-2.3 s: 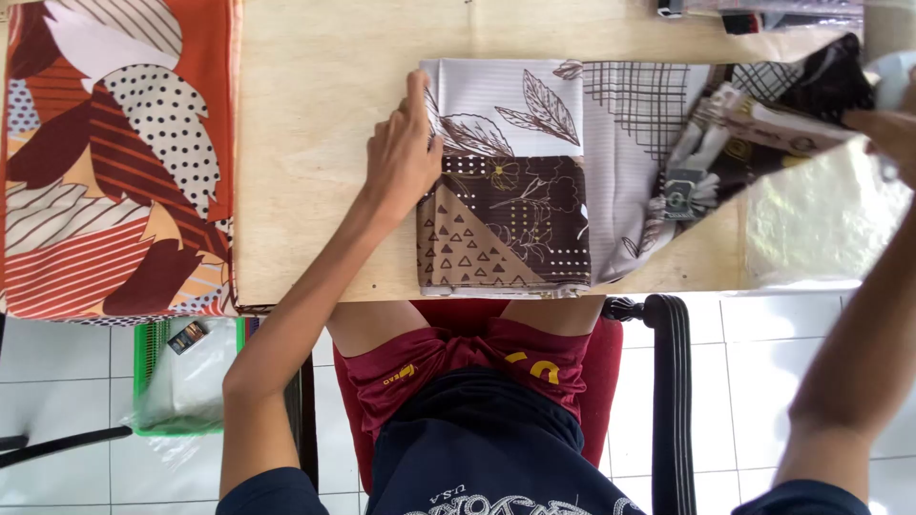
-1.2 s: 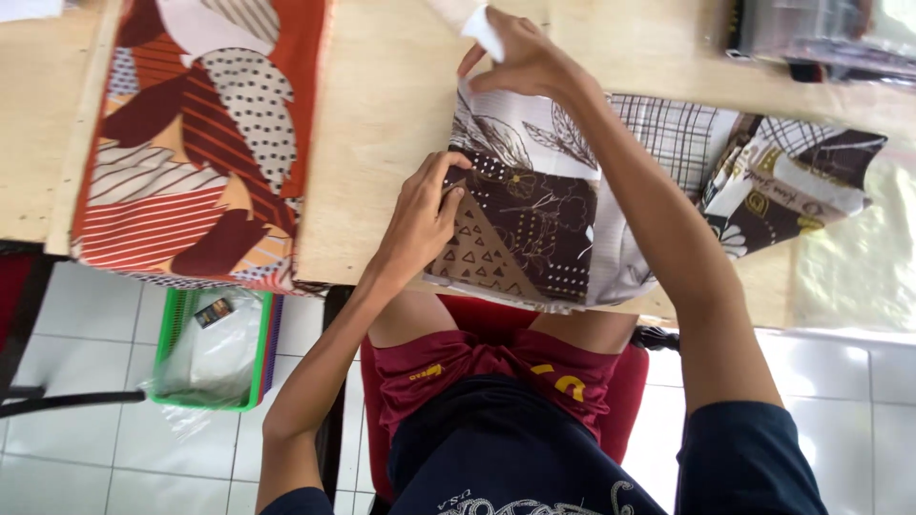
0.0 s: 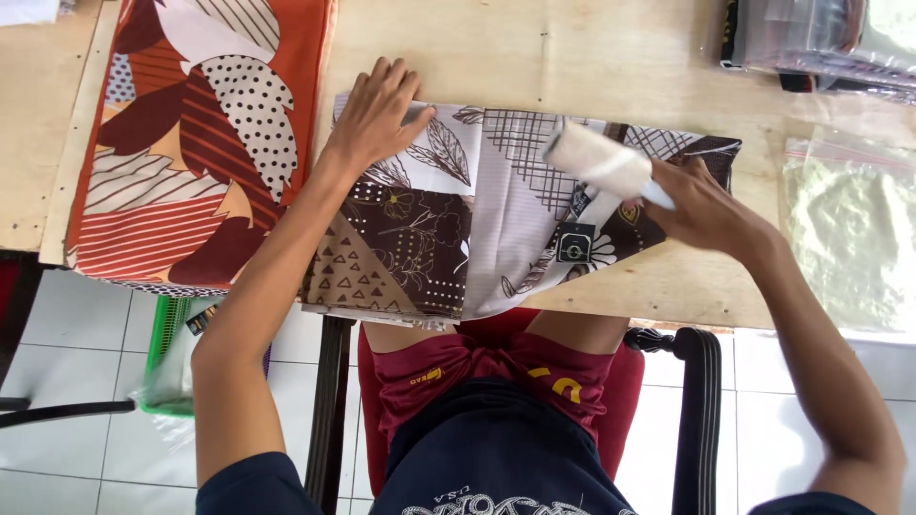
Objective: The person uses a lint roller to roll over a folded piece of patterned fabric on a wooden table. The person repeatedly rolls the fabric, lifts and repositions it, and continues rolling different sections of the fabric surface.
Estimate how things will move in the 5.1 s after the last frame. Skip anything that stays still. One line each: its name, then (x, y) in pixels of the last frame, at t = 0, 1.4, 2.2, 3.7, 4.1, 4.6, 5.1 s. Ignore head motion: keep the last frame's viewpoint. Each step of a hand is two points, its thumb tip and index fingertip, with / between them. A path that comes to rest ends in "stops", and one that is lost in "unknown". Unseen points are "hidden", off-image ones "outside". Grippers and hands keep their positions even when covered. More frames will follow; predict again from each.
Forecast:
brown and white patterned fabric: (508, 207) (517, 209) (520, 176) (525, 172) (521, 173) (535, 176) (544, 176)
lint roller: (607, 162) (724, 72) (726, 27) (756, 143) (549, 25) (276, 37) outside
left hand: (432, 111)/(415, 89) (426, 95)/(409, 86) (420, 68)/(397, 47) (340, 189)/(315, 148) (340, 209)/(307, 168) (357, 207)/(367, 186) (395, 208)/(383, 180)
right hand: (643, 206)/(630, 187) (708, 137)/(729, 124) (715, 69)/(732, 64) (751, 203)/(761, 207) (535, 75)/(544, 88) (330, 114)/(339, 75) (396, 36)/outside

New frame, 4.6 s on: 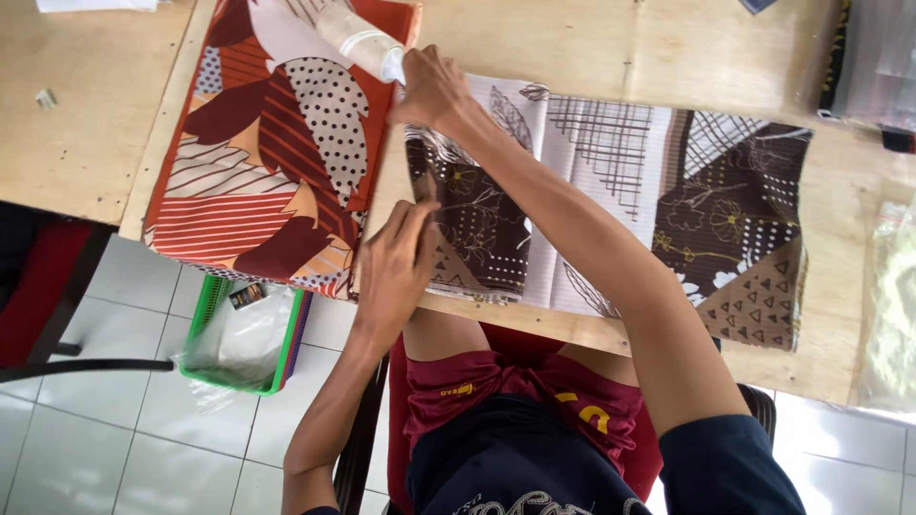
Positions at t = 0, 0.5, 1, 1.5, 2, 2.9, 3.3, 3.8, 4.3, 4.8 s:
brown and white patterned fabric: (601, 207) (617, 213) (642, 212) (656, 234) (666, 214) stops
lint roller: (361, 43) (489, 8) hidden hidden hidden (754, 77) (705, 133) (687, 230) (688, 133) (677, 188)
left hand: (423, 223)/(437, 204) (465, 234)/(461, 206) (534, 235)/(539, 215) (529, 245)/(530, 218) (646, 278)/(680, 273) (644, 379)/(678, 348) (683, 359)/(691, 340) (651, 359)/(702, 331) (647, 384)/(703, 319) (646, 359)/(706, 305)
right hand: (400, 122)/(415, 84) (482, 56)/outside (559, 35)/(569, 6) unknown

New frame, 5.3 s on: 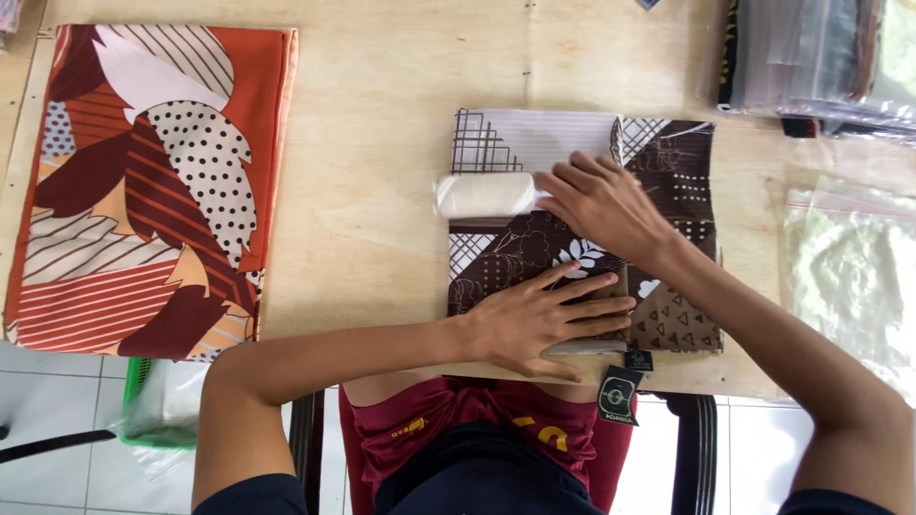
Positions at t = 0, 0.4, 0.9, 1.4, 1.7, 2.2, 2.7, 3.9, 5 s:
lint roller: (491, 195) (480, 110) (466, 178) (475, 310) (489, 381) (570, 273) (609, 256) (638, 262) (622, 127)
left hand: (581, 384)/(631, 322) (578, 382)/(628, 327) (557, 164)/(556, 168) (513, 161)/(514, 151) (517, 175)/(517, 158) (587, 204)/(602, 194) (573, 222)/(620, 188) (654, 307)/(678, 284) (616, 396)/(664, 343)
right hand: (538, 204)/(540, 182) (530, 123)/(531, 105) (539, 191)/(543, 187) (539, 320)/(522, 299) (546, 382)/(537, 357) (620, 297)/(613, 275) (665, 288)/(664, 262) (665, 282)/(678, 275) (660, 152)/(665, 133)

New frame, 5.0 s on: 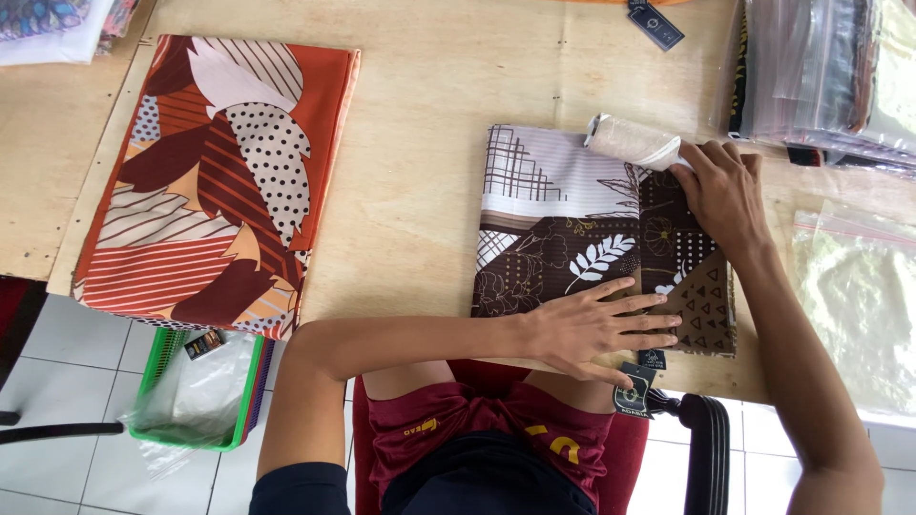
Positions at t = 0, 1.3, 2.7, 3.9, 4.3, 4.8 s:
lint roller: (638, 145) (503, 145) (515, 128) (502, 206) (531, 313) (551, 318)
left hand: (628, 389)/(676, 339) (553, 354)/(584, 315) (554, 353)/(585, 309) (546, 148)/(556, 156) (543, 195)/(548, 175) (533, 199)/(548, 172)
right hand: (673, 167)/(677, 151) (543, 158)/(545, 148) (554, 147)/(556, 130) (549, 216)/(548, 202) (586, 330)/(579, 306) (605, 336)/(597, 310)

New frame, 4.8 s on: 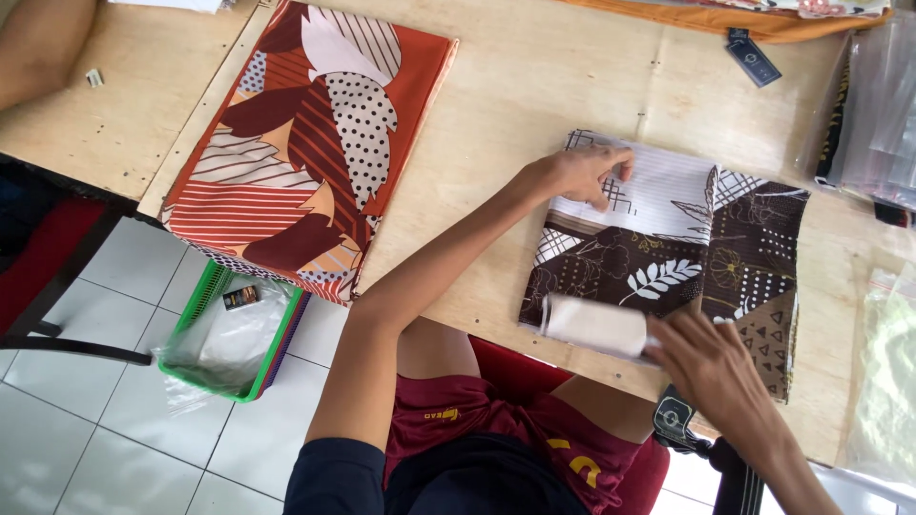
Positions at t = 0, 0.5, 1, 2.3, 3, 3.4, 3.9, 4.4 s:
lint roller: (600, 326) (673, 289) (691, 292) (710, 326) (708, 155) (607, 177) (599, 108) (536, 106)
left hand: (600, 209)/(621, 184) (601, 206)/(627, 183) (691, 240)/(707, 233) (682, 235)/(701, 226) (653, 407)/(715, 353) (635, 347)/(679, 310) (623, 354)/(669, 325) (558, 230)/(521, 211)
right hand: (654, 354)/(650, 327) (726, 331)/(720, 302) (737, 334)/(741, 310) (766, 368)/(760, 341) (746, 181)/(750, 172) (656, 193)/(653, 181) (638, 133)/(640, 118) (566, 132)/(570, 121)

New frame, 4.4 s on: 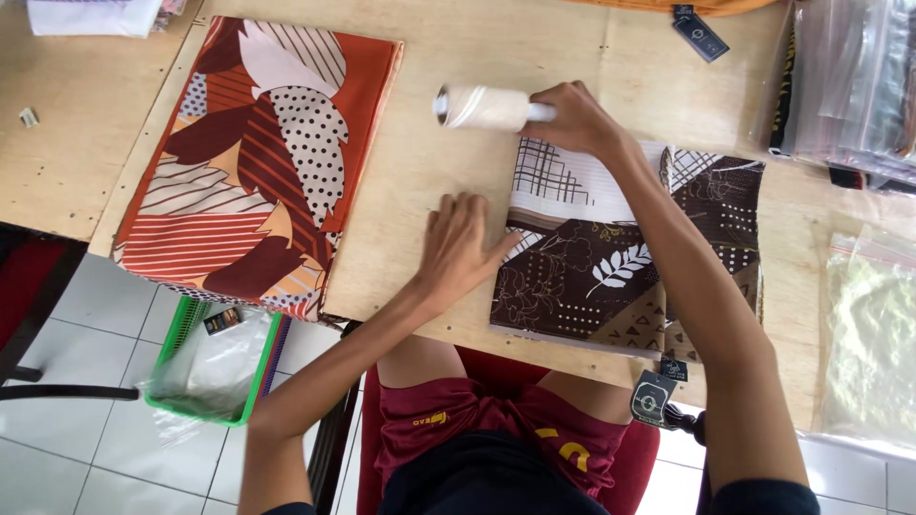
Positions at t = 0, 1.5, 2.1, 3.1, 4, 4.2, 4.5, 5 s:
brown and white patterned fabric: (630, 246) (558, 227) stops
lint roller: (490, 107) (640, 223) (666, 156) (619, 286) (628, 376) (661, 369) (704, 325) (636, 330)
left hand: (521, 235)/(484, 218) (577, 374)/(620, 321) (584, 371)/(622, 324) (649, 185)/(652, 177) (662, 212)/(655, 172) (658, 198)/(693, 181) (651, 192)/(688, 196) (659, 171)/(668, 175)
right hand: (523, 131)/(526, 119) (687, 250)/(687, 233) (708, 180)/(712, 164) (679, 319)/(670, 292) (688, 405)/(687, 380) (700, 398)/(707, 371) (726, 353)/(746, 348) (681, 328)/(675, 314)

